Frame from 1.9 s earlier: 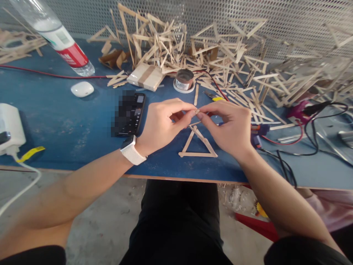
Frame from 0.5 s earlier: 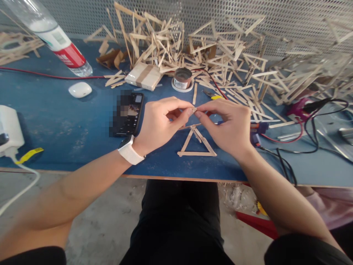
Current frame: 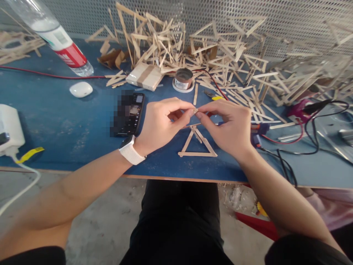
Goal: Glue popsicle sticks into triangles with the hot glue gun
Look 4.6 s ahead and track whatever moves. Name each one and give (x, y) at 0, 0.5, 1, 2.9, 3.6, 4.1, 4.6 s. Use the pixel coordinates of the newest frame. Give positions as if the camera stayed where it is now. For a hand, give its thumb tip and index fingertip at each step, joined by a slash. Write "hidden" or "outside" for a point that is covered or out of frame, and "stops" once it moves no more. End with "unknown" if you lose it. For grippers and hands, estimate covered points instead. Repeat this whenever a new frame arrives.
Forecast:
popsicle stick triangle structure: (196, 135) (196, 136) (195, 136) hidden hidden (195, 123) (191, 120)

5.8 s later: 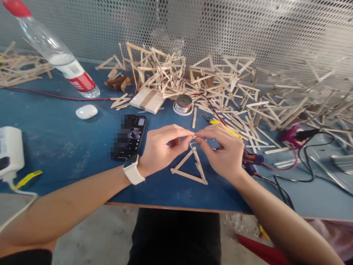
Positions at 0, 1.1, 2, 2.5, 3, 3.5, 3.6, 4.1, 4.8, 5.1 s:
left hand: (192, 138)/(196, 137) (194, 140)/(200, 136) (194, 144)/(204, 137) (197, 146)/(203, 142) (196, 146)/(202, 140) (192, 146)/(202, 140) (194, 146)/(202, 140) (196, 144)/(201, 141) (194, 146)/(204, 141) (197, 144)/(202, 142)
right hand: (196, 136)/(194, 139) (200, 135)/(198, 139) (202, 139)/(200, 140) (199, 141)/(198, 144) stops

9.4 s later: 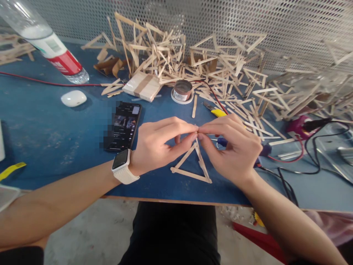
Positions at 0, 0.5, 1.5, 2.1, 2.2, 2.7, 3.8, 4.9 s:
popsicle stick triangle structure: (195, 154) (195, 154) (194, 154) (194, 155) (194, 155) (196, 156) (190, 148) (192, 143)
left hand: (194, 134)/(201, 134) (194, 134)/(202, 134) (194, 135)/(198, 135) (194, 140)/(199, 135) (192, 141)/(200, 133) (191, 137)/(199, 136) (184, 132)/(203, 128) (178, 174)/(183, 168)
right hand: (201, 131)/(195, 138) (202, 131)/(196, 138) (200, 133)/(196, 137) (199, 132)/(198, 137) (199, 132)/(199, 137) (201, 137)/(202, 136) (203, 134)/(198, 140) (202, 148)/(200, 154)

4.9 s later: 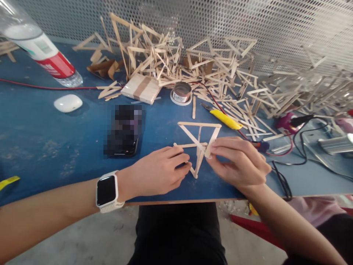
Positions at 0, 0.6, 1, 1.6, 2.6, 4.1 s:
popsicle stick triangle structure: (197, 144) (207, 149) stops
left hand: (186, 175)/(190, 168) (207, 205)/(204, 170) (199, 189)/(199, 182) (191, 151)/(204, 140) (193, 159)/(212, 142) (194, 163)/(212, 141)
right hand: (209, 148)/(210, 154) (222, 155)/(224, 161) (226, 151)/(229, 155) (228, 153)/(229, 159) (215, 174)/(222, 176) (211, 168)/(210, 167)

